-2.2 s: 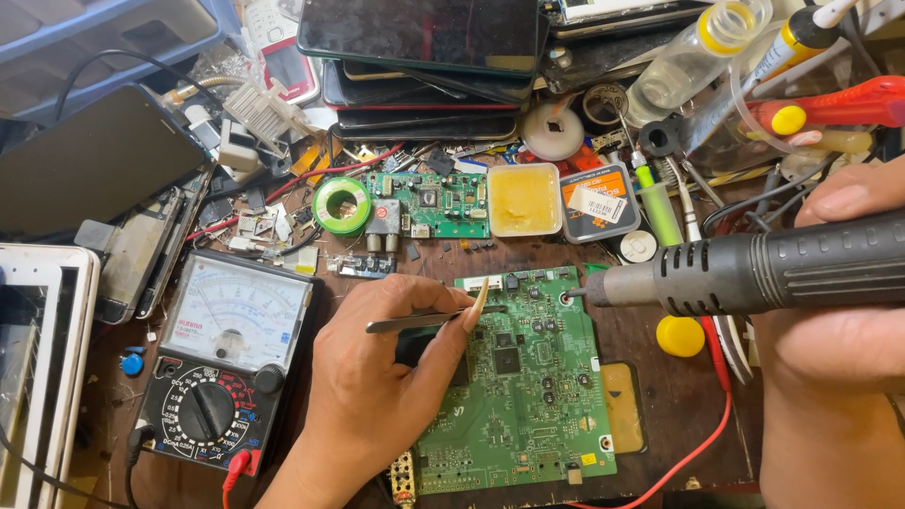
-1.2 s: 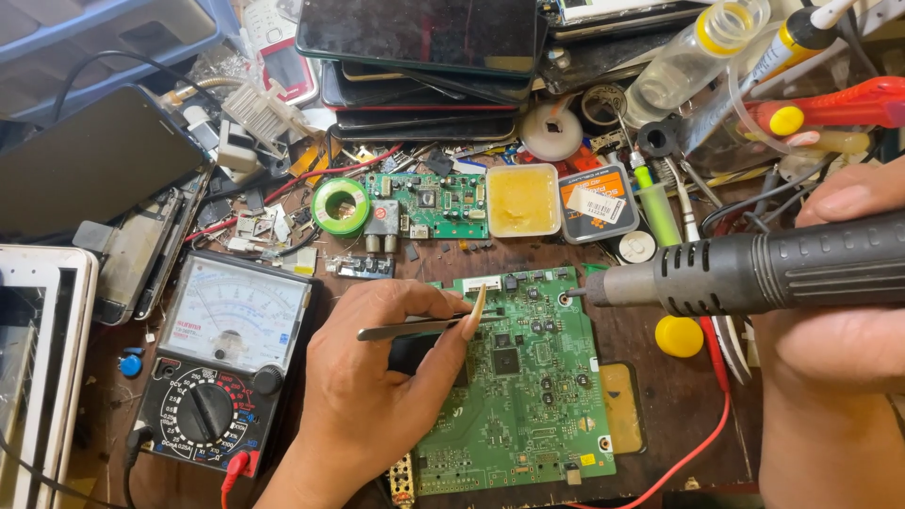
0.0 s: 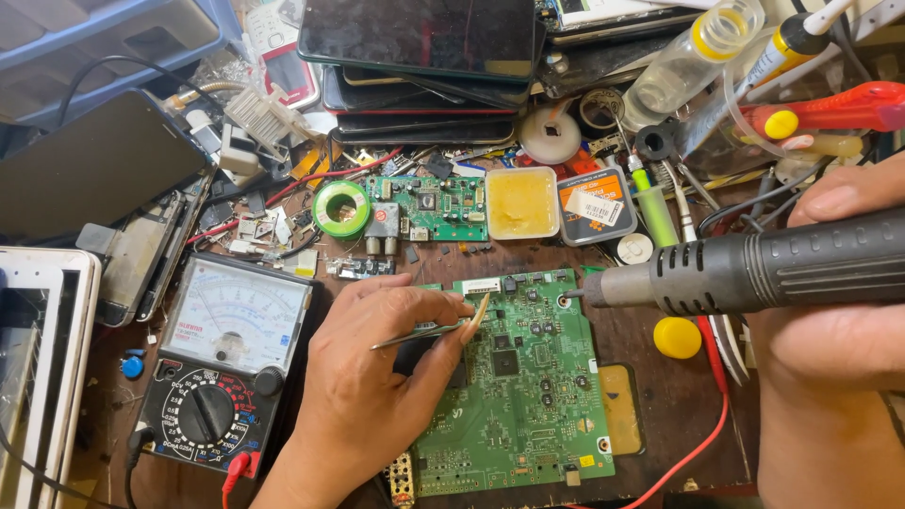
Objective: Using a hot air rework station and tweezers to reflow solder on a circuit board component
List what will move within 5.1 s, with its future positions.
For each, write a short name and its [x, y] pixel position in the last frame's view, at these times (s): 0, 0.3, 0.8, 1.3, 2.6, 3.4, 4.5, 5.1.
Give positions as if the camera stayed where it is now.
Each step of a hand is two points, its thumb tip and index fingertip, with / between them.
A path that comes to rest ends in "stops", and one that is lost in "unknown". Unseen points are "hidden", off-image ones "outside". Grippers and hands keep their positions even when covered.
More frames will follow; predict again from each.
black hot air gun: [754, 271] [759, 273] [752, 277] [746, 275] [732, 273] [730, 276] [732, 276] [741, 276]
metal tweezers: [428, 332] [406, 323] [459, 350] [476, 352] [475, 348] [474, 349] [465, 345] [467, 344]
left hand: [464, 324]/[457, 317] [460, 313]/[439, 300] [499, 327]/[496, 325] [513, 326]/[505, 325] [512, 327]/[504, 324] [512, 323]/[503, 324] [501, 327]/[498, 325] [504, 325]/[498, 326]
right hand: outside/[821, 218] outside/[827, 212] outside/[815, 236] outside/[799, 237] [903, 264]/[762, 237] [897, 273]/[768, 234] outside/[770, 236] outside/[762, 249]

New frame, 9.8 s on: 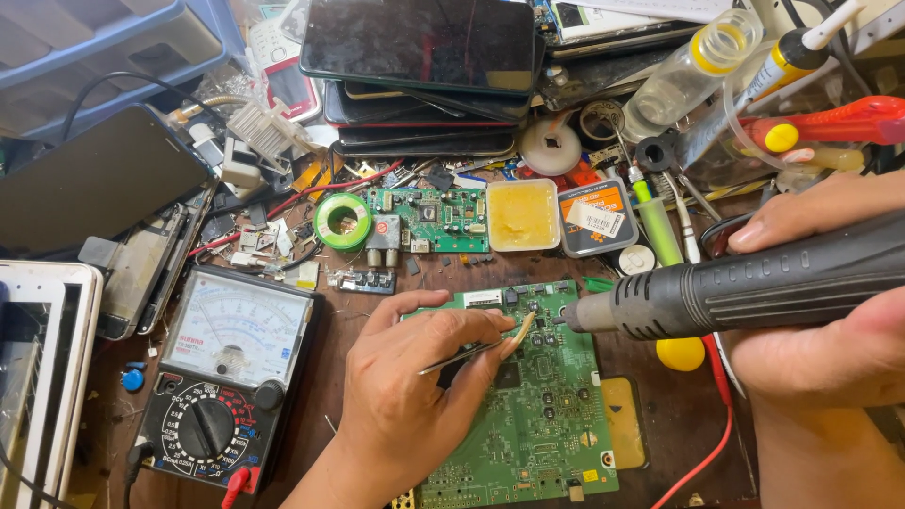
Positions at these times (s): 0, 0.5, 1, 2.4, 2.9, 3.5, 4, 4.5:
right hand: [904, 299]/[771, 251] [900, 303]/[771, 252] outside/[775, 252] outside/[772, 270] outside/[767, 256] outside/[768, 259] outside/[768, 258] outside/[767, 259]

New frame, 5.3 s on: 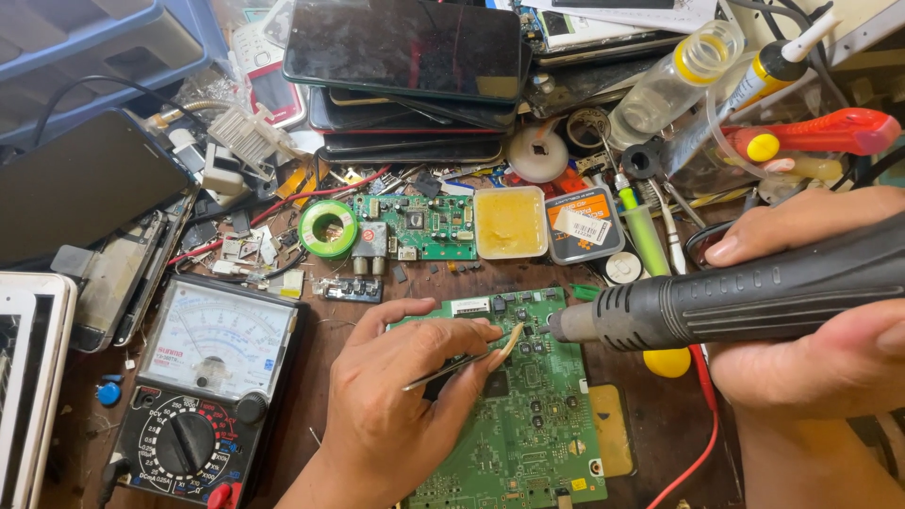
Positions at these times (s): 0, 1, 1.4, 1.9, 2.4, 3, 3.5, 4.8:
right hand: outside/[748, 272] [897, 306]/[744, 271] [900, 306]/[742, 272] [896, 306]/[744, 270] [890, 306]/[746, 267] [896, 308]/[744, 270] [896, 305]/[751, 269] [879, 320]/[742, 286]

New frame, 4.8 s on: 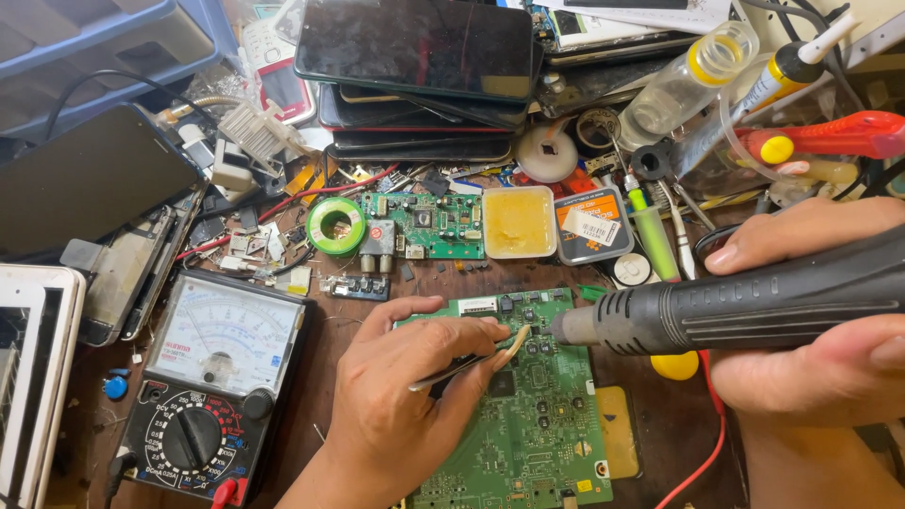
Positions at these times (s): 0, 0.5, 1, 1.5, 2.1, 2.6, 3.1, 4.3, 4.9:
right hand: [898, 324]/[753, 288] [883, 343]/[754, 297] [886, 341]/[759, 291] [889, 345]/[758, 293] [888, 351]/[770, 277] [888, 351]/[765, 294] [886, 343]/[753, 291] [870, 345]/[746, 290] [879, 352]/[757, 283]

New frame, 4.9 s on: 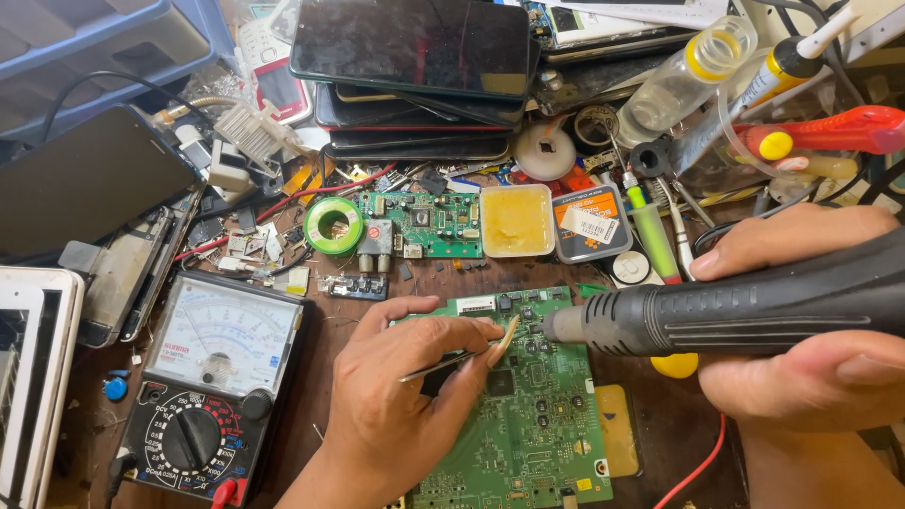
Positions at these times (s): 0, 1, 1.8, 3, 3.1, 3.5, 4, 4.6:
right hand: [876, 351]/[754, 281] [866, 356]/[780, 283] [876, 338]/[775, 284] [853, 331]/[754, 295] [867, 332]/[747, 290] [871, 336]/[744, 288] [873, 320]/[744, 297] [871, 340]/[753, 297]

